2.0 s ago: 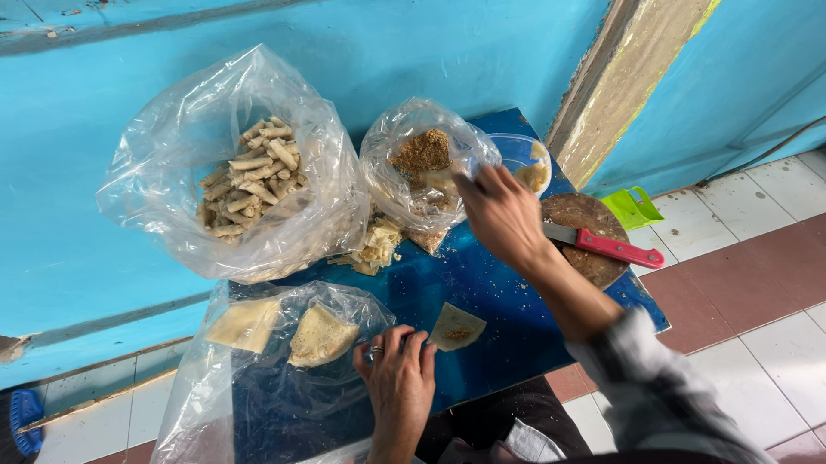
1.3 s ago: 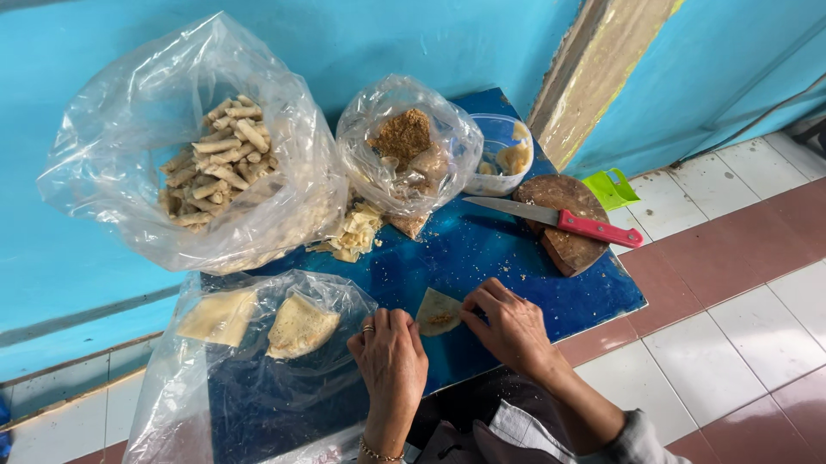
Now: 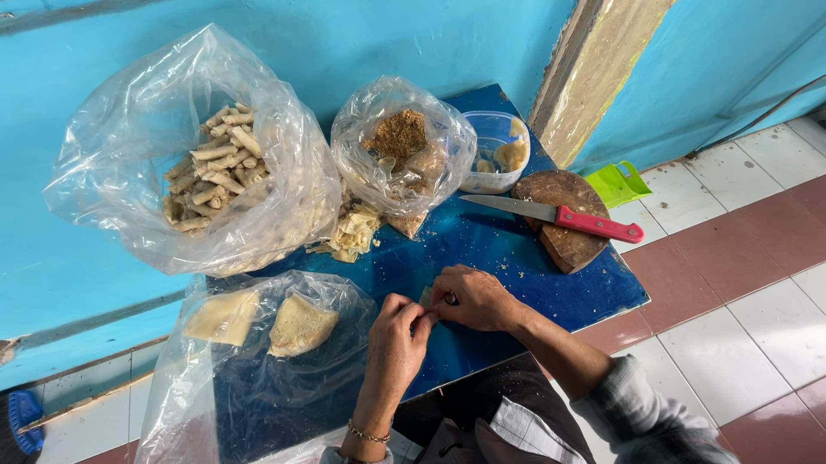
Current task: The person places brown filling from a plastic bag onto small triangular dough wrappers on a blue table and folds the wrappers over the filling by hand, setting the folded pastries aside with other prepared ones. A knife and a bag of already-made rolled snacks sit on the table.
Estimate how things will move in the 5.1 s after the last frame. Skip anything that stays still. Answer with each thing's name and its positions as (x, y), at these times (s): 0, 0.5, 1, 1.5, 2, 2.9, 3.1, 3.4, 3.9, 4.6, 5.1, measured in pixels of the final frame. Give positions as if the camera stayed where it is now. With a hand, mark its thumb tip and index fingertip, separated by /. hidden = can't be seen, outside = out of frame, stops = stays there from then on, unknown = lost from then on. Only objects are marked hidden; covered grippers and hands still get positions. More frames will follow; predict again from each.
triangular dough wrapper: hidden hidden hidden hidden hidden hidden hidden hidden hidden (311, 316) (355, 276)
left hand: (428, 317)/(426, 314) (423, 304)/(417, 299) (422, 303)/(422, 300) (427, 309)/(425, 301) (426, 303)/(423, 291) (431, 303)/(427, 293) (430, 298)/(426, 292) (417, 285)/(421, 294) (299, 357)/(320, 357) (303, 355)/(298, 342) (315, 355)/(305, 334)
right hand: (433, 310)/(438, 303) (445, 326)/(433, 312) (434, 299)/(437, 293) (430, 297)/(433, 293) (436, 298)/(440, 292) (442, 301)/(441, 292) (443, 302)/(438, 284) (433, 296)/(425, 283) (273, 166)/(224, 148) (317, 320)/(316, 311) (366, 255)/(364, 260)

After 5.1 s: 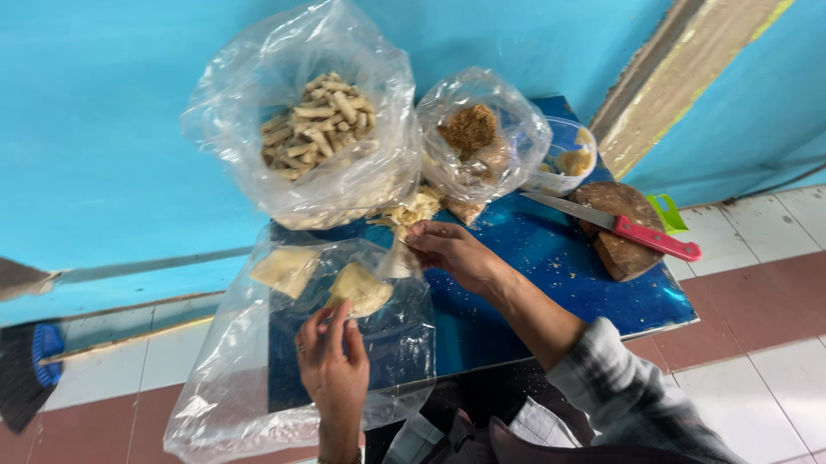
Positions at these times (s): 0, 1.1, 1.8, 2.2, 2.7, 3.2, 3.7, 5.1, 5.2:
triangular dough wrapper: (400, 255) (473, 305) (474, 306) (468, 307) (467, 307) (470, 311) (476, 309) (470, 301) (468, 301)
small plastic spoon: hidden hidden hidden (483, 156) hidden hidden hidden (486, 295) (485, 295)
left hand: (351, 324)/(347, 301) (449, 334)/(456, 315) (451, 333)/(454, 313) (440, 334)/(447, 316) (437, 333)/(444, 316) (438, 336)/(446, 319) (448, 335)/(453, 319) (455, 321)/(463, 296) (455, 324)/(465, 299)
right hand: (414, 237)/(410, 241) (480, 153)/(470, 141) (432, 152)/(428, 152) (494, 171)/(489, 159) (527, 165)/(532, 163) (445, 166)/(453, 163) (445, 140)/(447, 148) (511, 296)/(511, 288) (511, 297)/(511, 289)

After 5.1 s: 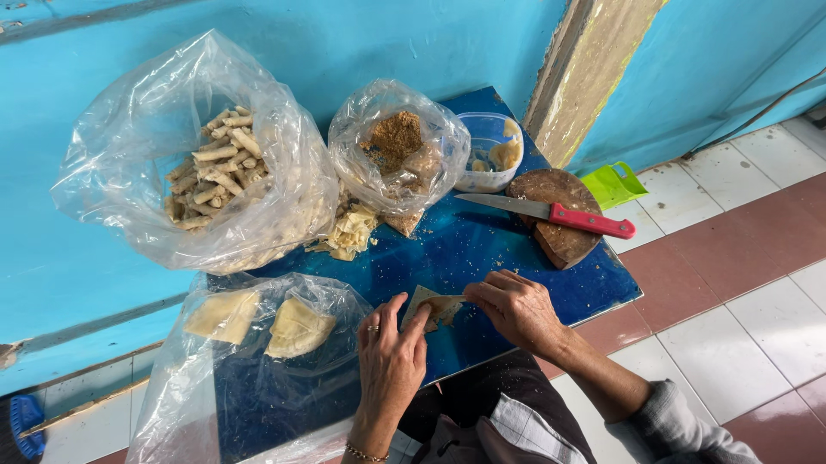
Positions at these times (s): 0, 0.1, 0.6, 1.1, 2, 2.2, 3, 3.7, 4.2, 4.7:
small plastic spoon: (447, 302) (446, 301) (443, 304) (434, 225) hidden hidden hidden hidden hidden (399, 170)
left hand: (420, 333)/(424, 307) (421, 335)/(426, 309) (425, 339)/(434, 314) (409, 337)/(401, 321) (414, 328)/(407, 325) (412, 324)/(407, 322) (424, 324)/(424, 312) (419, 311)/(418, 307) (421, 305)/(417, 307) (425, 326)/(424, 313)
right hand: (471, 299)/(471, 291) (471, 300)/(470, 291) (478, 303)/(468, 291) (470, 225)/(459, 225) (454, 310)/(458, 300) (452, 310)/(458, 301) (433, 324)/(429, 312) (432, 320)/(428, 309) (433, 313)/(431, 302) (433, 323)/(435, 315)

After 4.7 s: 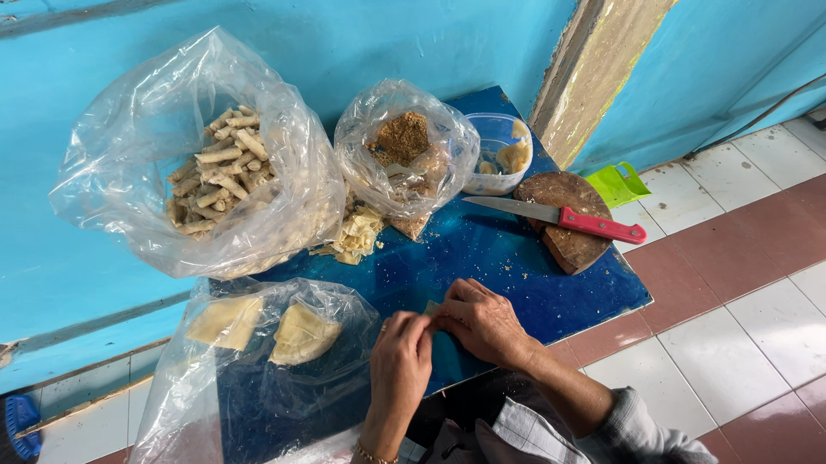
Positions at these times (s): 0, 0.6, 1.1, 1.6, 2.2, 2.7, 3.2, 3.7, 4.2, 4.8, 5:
triangular dough wrapper: (432, 313) (433, 315) (440, 312) (440, 310) (442, 312) (441, 314) (431, 313) (430, 313) (428, 308) (380, 313) (251, 190)
left hand: (429, 330)/(429, 316) (431, 330)/(428, 316) (437, 323)/(435, 316) (437, 322)/(435, 315) (436, 324)/(435, 315) (434, 322)/(434, 316) (429, 317)/(428, 312) (425, 316)/(424, 312) (427, 312)/(423, 299) (357, 343)/(367, 349) (298, 370)/(301, 367)
right hand: (437, 326)/(439, 318) (438, 327)/(436, 315) (499, 195)/(499, 177) (512, 184)/(505, 168) (473, 306)/(444, 303) (459, 307)/(429, 298) (441, 325)/(439, 313) (441, 319)/(440, 308) (437, 308)/(432, 297) (391, 317)/(378, 311) (276, 196)/(253, 176)

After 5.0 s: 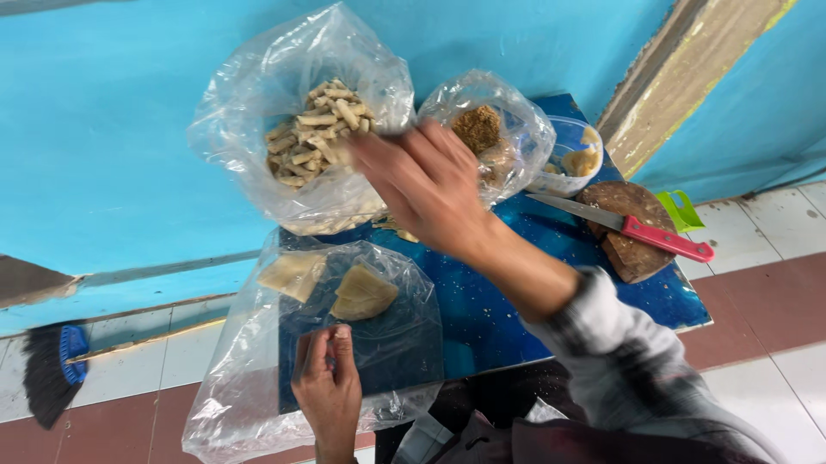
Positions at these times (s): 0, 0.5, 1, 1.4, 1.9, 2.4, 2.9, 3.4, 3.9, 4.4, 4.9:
triangular dough wrapper: hidden (357, 288) (348, 289) (403, 238) (480, 323) (478, 323) (482, 324) stops
left hand: (344, 331)/(345, 330) (352, 329)/(353, 309) (351, 329)/(353, 313) (344, 328)/(349, 311) (457, 341)/(462, 321) (464, 345)/(463, 327) (467, 347)/(467, 330) (468, 346)/(467, 329) (470, 350)/(468, 332) stops
right hand: (363, 160)/(354, 136) (368, 301)/(365, 288) (349, 308)/(359, 287) (416, 229)/(413, 230) (482, 354)/(480, 333) (563, 198)/(567, 178) (563, 204)/(560, 188) (551, 195)/(550, 181) (500, 323)/(469, 305) (505, 306)/(473, 303) (514, 328)/(476, 317)

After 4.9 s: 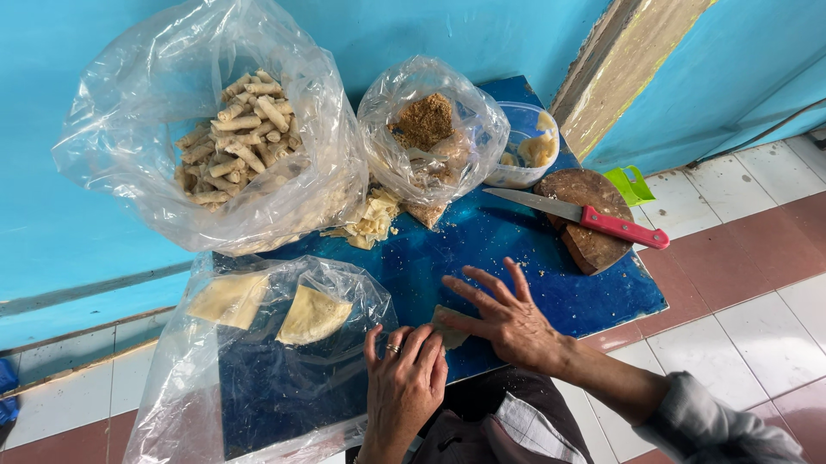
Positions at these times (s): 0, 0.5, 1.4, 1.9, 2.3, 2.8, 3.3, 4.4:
small plastic spoon: hidden (435, 153) (429, 132) (424, 141) (426, 136) (433, 132) (446, 242) (453, 320)
left hand: (440, 353)/(437, 337) (440, 350)/(438, 338) (445, 353)/(442, 342) (440, 350)/(438, 338) (438, 350)/(436, 338) (435, 347)/(433, 335) (426, 339)/(427, 325) (438, 340)/(431, 324)
right hand: (480, 326)/(441, 319) (466, 166)/(454, 151) (426, 129)/(421, 130) (423, 143)/(419, 145) (445, 132)/(439, 128) (450, 132)/(446, 125) (481, 233)/(470, 228) (499, 325)/(479, 319)

